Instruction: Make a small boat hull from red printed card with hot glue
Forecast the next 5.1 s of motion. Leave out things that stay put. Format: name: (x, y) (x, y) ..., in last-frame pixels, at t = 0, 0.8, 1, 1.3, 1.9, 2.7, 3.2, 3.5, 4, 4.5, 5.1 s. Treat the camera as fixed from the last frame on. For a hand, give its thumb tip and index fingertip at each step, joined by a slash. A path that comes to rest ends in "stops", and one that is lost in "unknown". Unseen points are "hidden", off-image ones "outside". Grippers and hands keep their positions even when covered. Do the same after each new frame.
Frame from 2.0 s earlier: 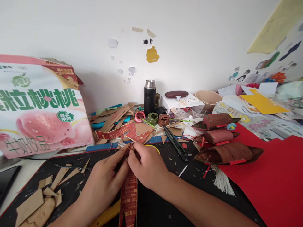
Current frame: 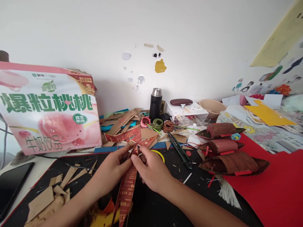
red printed card boat hull: (128, 184) (123, 192) (123, 193) (127, 193) (131, 175) (129, 174) (127, 174) (126, 173) (125, 174) (132, 167) (122, 149)
left hand: (138, 156)/(142, 145) (144, 164)/(147, 154) (144, 166)/(147, 156) (145, 165)/(148, 152) (131, 146)/(130, 135) (126, 141)/(129, 142) (124, 141)/(128, 140) (122, 137)/(126, 139) (124, 138)/(126, 138) (129, 146)/(132, 141) (121, 138)/(125, 138)
right hand: (132, 156)/(134, 160) (141, 140)/(140, 154) (140, 141)/(141, 154) (141, 142)/(142, 154) (128, 155)/(130, 157) (126, 157)/(129, 162) (124, 161)/(129, 169) (124, 162)/(129, 170) (122, 163)/(128, 171) (129, 151)/(133, 162) (130, 152)/(134, 162)

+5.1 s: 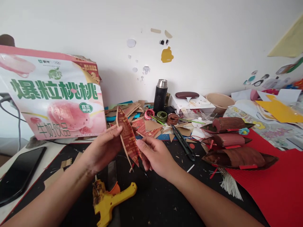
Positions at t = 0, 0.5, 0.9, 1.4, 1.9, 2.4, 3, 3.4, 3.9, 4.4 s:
red printed card boat hull: (127, 137) (118, 133) (119, 135) (117, 143) (89, 131) (86, 125) (117, 141) (123, 148) (127, 151) (127, 154)
yellow hot glue gun: (107, 202) (107, 202) (105, 202) (106, 200) (106, 189) (141, 138) (150, 132) (149, 134) (148, 136) (146, 136)
left hand: (126, 126)/(130, 127) (118, 121)/(124, 119) (120, 123)/(127, 123) (124, 128)/(126, 129) (92, 114)/(97, 109) (80, 109)/(87, 108) (115, 125)/(123, 124) (120, 130)/(130, 130) (121, 133)/(131, 128) (123, 133)/(133, 129)
right hand: (135, 140)/(138, 151) (116, 180)/(122, 178) (106, 223)/(116, 188) (109, 219)/(117, 189) (110, 202)/(111, 185) (143, 133)/(142, 143) (152, 126)/(147, 148) (145, 132)/(143, 148) (143, 135)/(143, 155) (141, 138)/(141, 152)

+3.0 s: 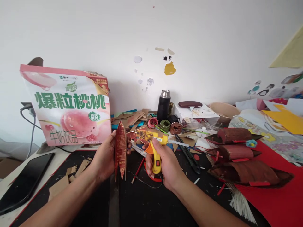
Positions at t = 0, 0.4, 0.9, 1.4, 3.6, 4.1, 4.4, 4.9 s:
red printed card boat hull: (121, 150) (127, 157) (130, 160) (130, 164) (128, 173) stops
yellow hot glue gun: (152, 142) (152, 144) (151, 145) (149, 146) (147, 147) stops
left hand: (120, 133)/(127, 133) (124, 139)/(134, 139) (125, 142)/(135, 136) (127, 142)/(136, 138) (126, 147)/(136, 143) (126, 146)/(136, 141) stops
right hand: (155, 136)/(150, 158) (148, 142)/(146, 157) (146, 144)/(146, 165) (144, 147)/(143, 162) (142, 150)/(137, 158) (141, 151)/(137, 161) (140, 152)/(140, 167) (140, 153)/(138, 164)

